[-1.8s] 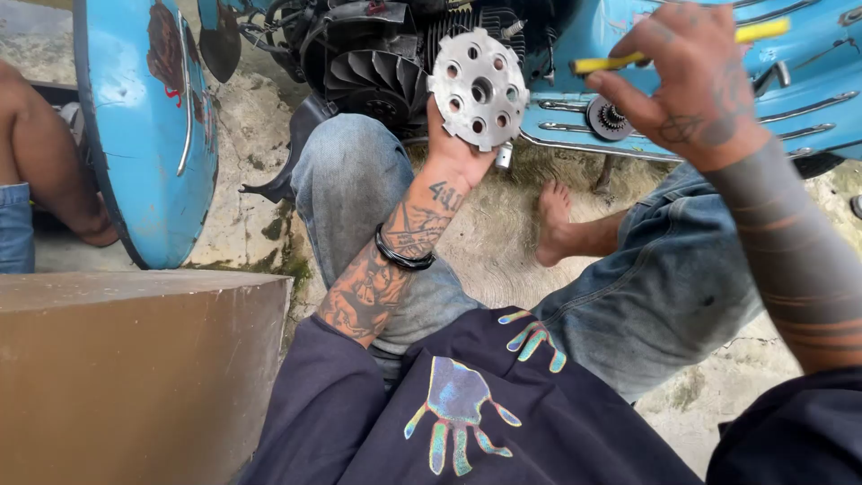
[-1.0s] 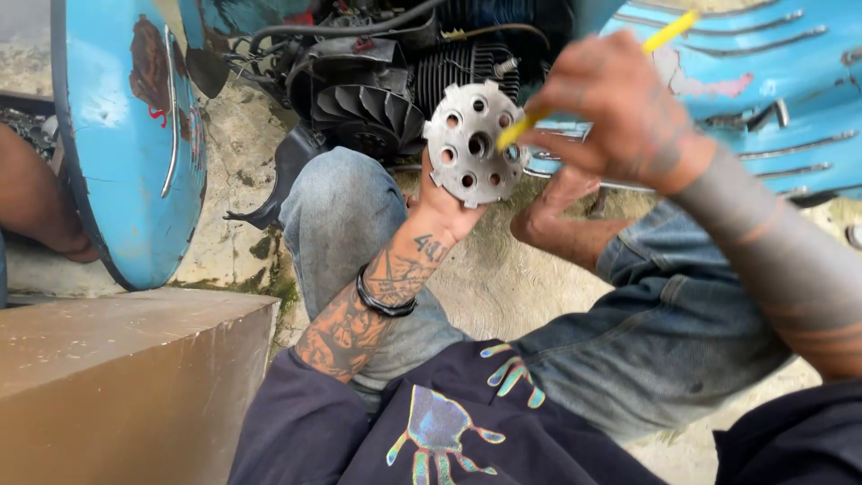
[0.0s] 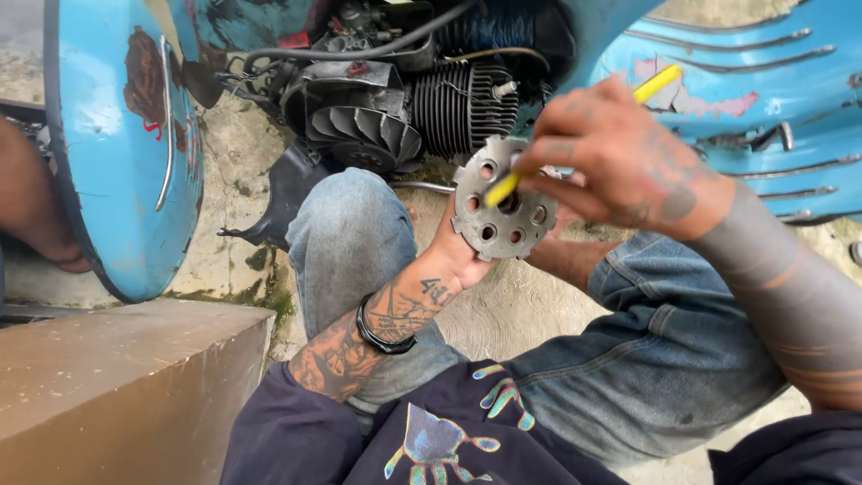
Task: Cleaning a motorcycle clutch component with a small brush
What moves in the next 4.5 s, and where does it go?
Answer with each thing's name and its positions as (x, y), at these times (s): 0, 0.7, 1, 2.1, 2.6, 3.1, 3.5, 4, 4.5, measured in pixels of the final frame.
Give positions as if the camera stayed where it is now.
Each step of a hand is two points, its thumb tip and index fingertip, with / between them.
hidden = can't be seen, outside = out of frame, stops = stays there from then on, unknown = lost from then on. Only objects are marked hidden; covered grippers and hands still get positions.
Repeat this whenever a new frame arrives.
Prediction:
round metal clutch plate with holes: (504, 199) (508, 208) (537, 261) (490, 257) (481, 254) (487, 251) (488, 248) (486, 253) (471, 215)
small yellow-handled brush: (582, 137) (558, 123) (558, 171) (514, 170) (507, 172) (519, 157) (526, 155) (512, 180) (565, 111)
left hand: (483, 174)/(517, 153) (499, 191)/(511, 163) (505, 234)/(524, 238) (477, 241)/(499, 238) (465, 232)/(496, 225) (465, 230)/(496, 221) (461, 229)/(493, 217) (456, 227)/(487, 212) (434, 201)/(467, 183)
right hand: (526, 183)/(521, 166) (525, 164)/(518, 159) (538, 220)/(537, 214) (483, 223)/(493, 200) (465, 227)/(484, 208) (480, 213)/(495, 194) (485, 210)/(498, 191) (480, 226)/(496, 206) (516, 151)/(535, 137)

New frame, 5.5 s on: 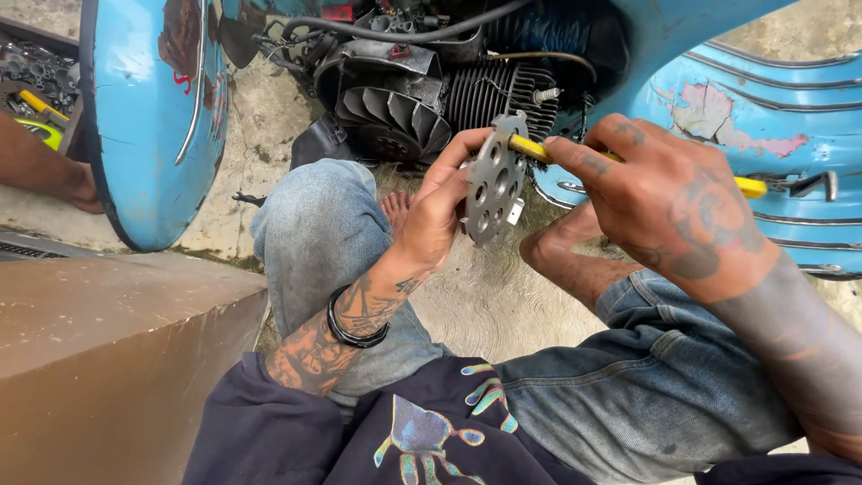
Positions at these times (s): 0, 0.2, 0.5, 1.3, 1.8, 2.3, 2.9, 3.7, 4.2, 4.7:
round metal clutch plate with holes: (496, 179) (508, 187) (508, 184) (502, 183) (499, 168) (496, 167) (489, 152) (488, 146) (501, 154) (531, 189)
small yellow-handled brush: (633, 164) (582, 177) (576, 177) (603, 151) (628, 149) (634, 147) (640, 147) (631, 155) (627, 151) (632, 146)
left hand: (485, 167)/(503, 137) (498, 179)/(510, 141) (493, 177)/(509, 134) (461, 172)/(500, 157) (463, 167)/(506, 154) (458, 172)/(499, 158) (452, 161)/(488, 141) (454, 155)/(493, 136) (468, 161)/(509, 147) (465, 164)/(506, 152)
right hand: (604, 172)/(553, 144) (584, 181)/(551, 165) (581, 172)/(551, 157) (567, 159)/(547, 135) (579, 161)/(562, 144) (587, 161)/(566, 140) (580, 167)/(560, 149) (557, 182)/(540, 164) (541, 209)/(536, 165) (553, 176)/(535, 164)

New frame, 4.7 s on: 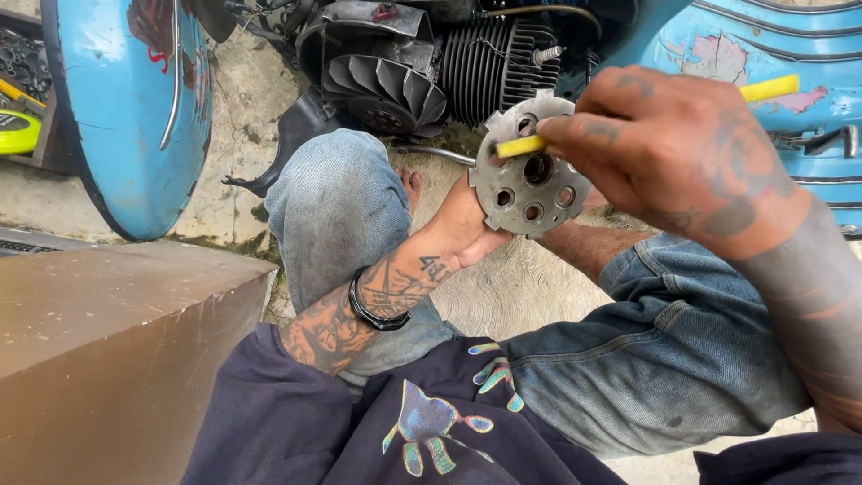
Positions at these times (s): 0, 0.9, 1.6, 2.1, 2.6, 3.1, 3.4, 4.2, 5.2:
round metal clutch plate with holes: (532, 167) (538, 175) (515, 162) (507, 159) (493, 147) (486, 146) (479, 138) (483, 137) (515, 168)
small yellow-handled brush: (644, 117) (691, 108) (678, 114) (669, 132) (687, 116) (658, 125) (660, 131) (644, 143) (625, 152)
left hand: (459, 143)/(504, 128) (413, 168)/(446, 159) (408, 177)/(443, 166) (408, 175)/(443, 165) (447, 145)/(495, 133) (447, 143)/(497, 130) (433, 146)/(489, 133) (429, 151)/(486, 131) (462, 154)/(512, 139)
right hand: (556, 155)/(536, 142) (591, 133)/(586, 116) (593, 132)/(586, 114) (590, 149)/(583, 131) (595, 140)/(590, 125) (573, 150)/(569, 140) (575, 153)/(569, 136) (559, 174)/(549, 160) (539, 199)/(545, 191)

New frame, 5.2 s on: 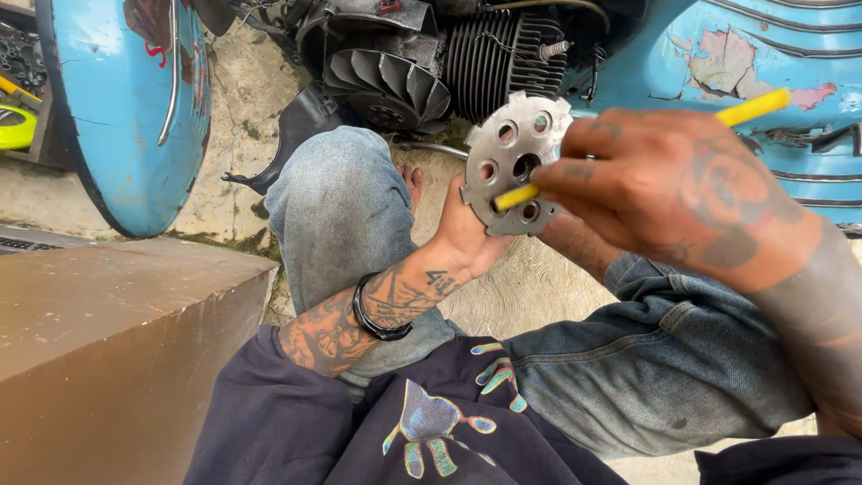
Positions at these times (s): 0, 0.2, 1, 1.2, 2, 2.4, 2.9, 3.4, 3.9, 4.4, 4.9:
round metal clutch plate with holes: (521, 166) (519, 164) (516, 172) (521, 171) (511, 165) (497, 150) (527, 162) (555, 145) (585, 114) (566, 159) (573, 163)
small yellow-handled brush: (638, 151) (634, 157) (628, 149) (665, 117) (693, 122) (704, 109) (725, 48) (610, 119) (660, 104) (654, 94) (703, 89)
left hand: (467, 152)/(518, 136) (471, 153)/(520, 139) (469, 153)/(514, 141) (472, 155)/(517, 145) (474, 154)/(513, 147) (470, 152)/(506, 146) (511, 151)/(531, 129) (558, 173)/(559, 121) (523, 164)/(462, 65) (481, 119)/(608, 140) (513, 155)/(604, 139)
right hand: (549, 199)/(555, 190) (544, 209)/(558, 192) (552, 186)/(535, 164) (579, 133)/(549, 118) (594, 132)/(592, 116) (600, 129)/(594, 119) (661, 50)/(676, 42) (568, 126)/(562, 96) (633, 88)/(612, 43) (595, 138)/(605, 118) (646, 101)/(649, 92)

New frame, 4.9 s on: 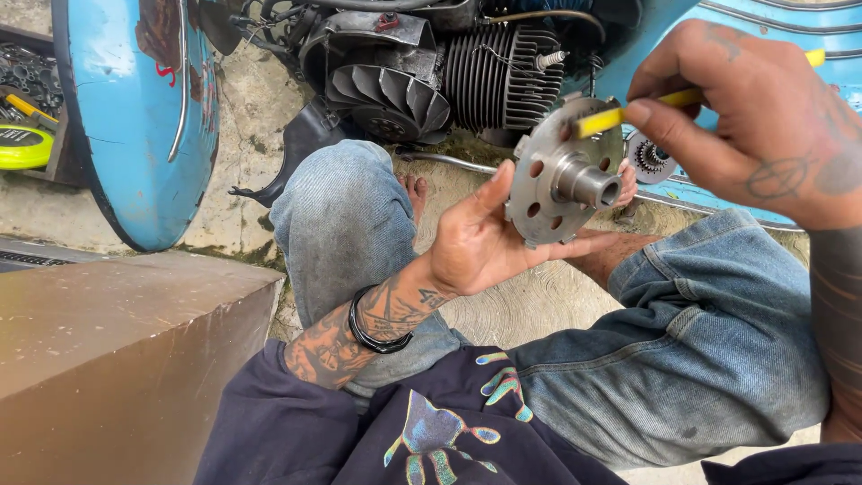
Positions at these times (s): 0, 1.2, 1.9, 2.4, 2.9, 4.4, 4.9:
round metal clutch plate with holes: (567, 171) (534, 137) (521, 141) (565, 188) (574, 195) (499, 129) (534, 146)
small yellow-handled brush: (692, 96) (712, 148) (696, 73) (690, 74) (674, 118) (694, 126) (711, 69)
left hand: (506, 164)/(598, 147) (457, 127)/(559, 111) (454, 158)/(550, 102) (508, 177)/(598, 152) (521, 192)/(594, 170) (426, 132)/(521, 83) (454, 128)/(553, 125)
right hand: (636, 109)/(639, 100) (615, 171)/(609, 148) (604, 97)/(606, 83) (600, 118)/(602, 99) (602, 138)/(604, 122) (595, 158)/(591, 137) (642, 75)/(672, 59)

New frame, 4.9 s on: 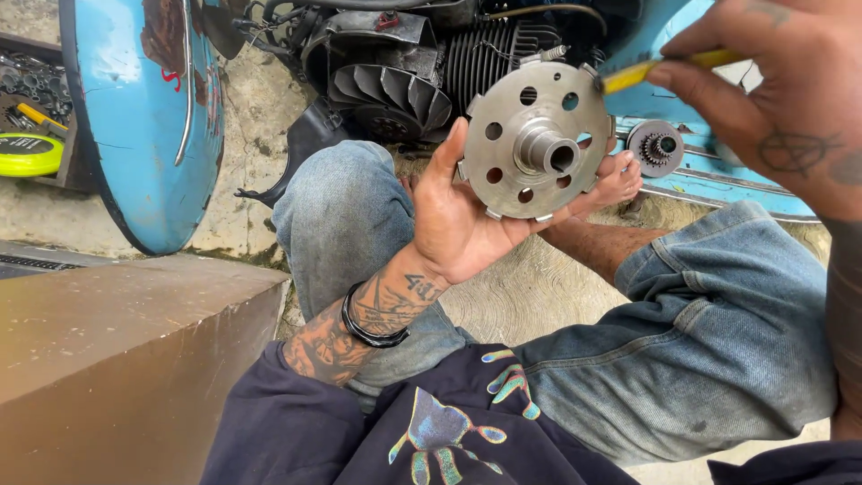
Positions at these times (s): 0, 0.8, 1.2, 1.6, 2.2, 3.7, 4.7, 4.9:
round metal clutch plate with holes: (537, 140) (567, 184) (569, 181) (562, 169) (567, 176) (485, 123) (502, 115) (505, 125)
small yellow-handled brush: (714, 58) (645, 107) (669, 85) (702, 74) (704, 76) (641, 136) (560, 230) (562, 222)
left hand: (456, 124)/(556, 119) (516, 163)/(586, 153) (515, 170)/(582, 147) (508, 171)/(582, 134) (521, 192)/(581, 126) (409, 136)/(491, 73) (476, 166)/(480, 97) (499, 188)/(483, 88)
right hand: (645, 65)/(674, 49) (572, 134)/(575, 116) (591, 115)/(609, 103) (606, 96)/(630, 89) (627, 80)/(650, 79) (588, 145)/(600, 128) (517, 210)/(540, 207) (527, 194)/(535, 190)

